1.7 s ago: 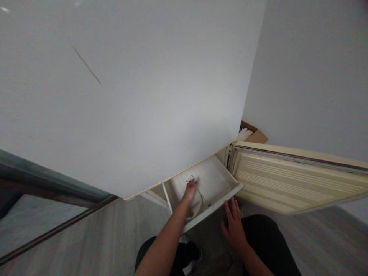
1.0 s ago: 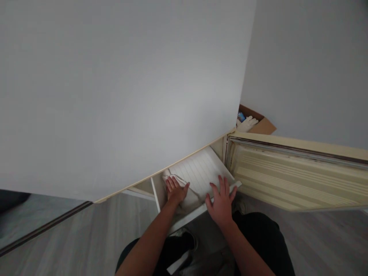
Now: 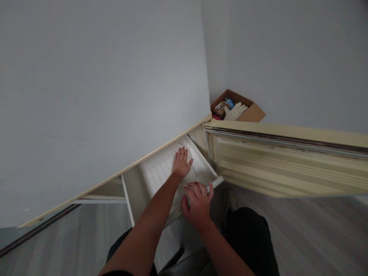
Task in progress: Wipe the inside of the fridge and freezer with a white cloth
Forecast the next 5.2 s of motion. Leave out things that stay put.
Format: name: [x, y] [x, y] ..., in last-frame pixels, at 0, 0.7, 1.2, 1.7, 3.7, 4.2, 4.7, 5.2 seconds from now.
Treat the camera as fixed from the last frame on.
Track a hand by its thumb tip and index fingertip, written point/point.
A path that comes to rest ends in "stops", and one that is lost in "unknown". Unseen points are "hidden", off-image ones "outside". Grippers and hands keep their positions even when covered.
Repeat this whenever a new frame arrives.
white cloth: [186, 155] [193, 187] [177, 171] [189, 150] hidden [129, 221] [95, 221] [127, 205]
left hand: [191, 160]/[186, 150] [179, 202]/[191, 193] [183, 173]/[178, 163] [190, 142]/[201, 141] unknown
right hand: [184, 196]/[183, 191] [206, 181]/[204, 177] [207, 182]/[205, 176] [208, 183]/[207, 175] stops

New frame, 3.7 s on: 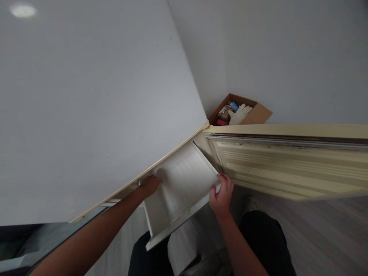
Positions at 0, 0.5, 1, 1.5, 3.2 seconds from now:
white cloth: hidden [147, 222] [122, 222] [145, 208] [189, 219]

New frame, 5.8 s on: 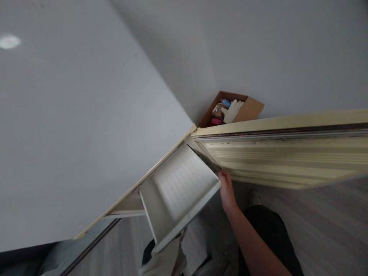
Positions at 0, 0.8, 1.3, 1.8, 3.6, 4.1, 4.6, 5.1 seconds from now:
white cloth: hidden [177, 219] [188, 222] [197, 225] [183, 184] [193, 198] [206, 217] [193, 211]
white plastic freezer drawer: [177, 192] [177, 193] [176, 189] [177, 193] [164, 172] stops
white plastic freezer drawer: hidden hidden hidden hidden [184, 174] [188, 183] [192, 193] [193, 189]
right hand: [220, 174]/[220, 172] [222, 175]/[221, 173] [223, 174]/[221, 173] [232, 176]/[226, 169] [228, 174]/[222, 171] unknown

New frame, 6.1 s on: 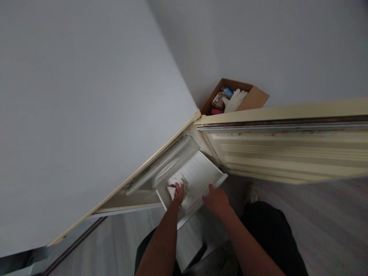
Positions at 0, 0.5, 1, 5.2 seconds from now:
white cloth: [177, 186] [189, 167] [199, 158] [161, 214]
left hand: [189, 189]/[186, 183] [193, 168]/[187, 164] [204, 158]/[199, 155] [160, 205]/[162, 204]

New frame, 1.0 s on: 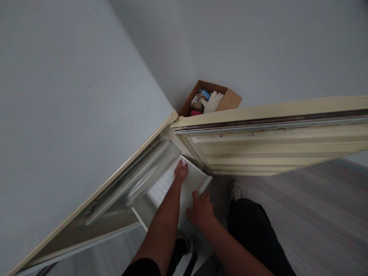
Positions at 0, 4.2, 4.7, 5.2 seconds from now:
white cloth: [182, 162] [142, 233] [142, 221] [142, 218]
left hand: [187, 161]/[182, 159] [140, 223]/[143, 221] [141, 211]/[146, 209] [143, 209]/[148, 206]

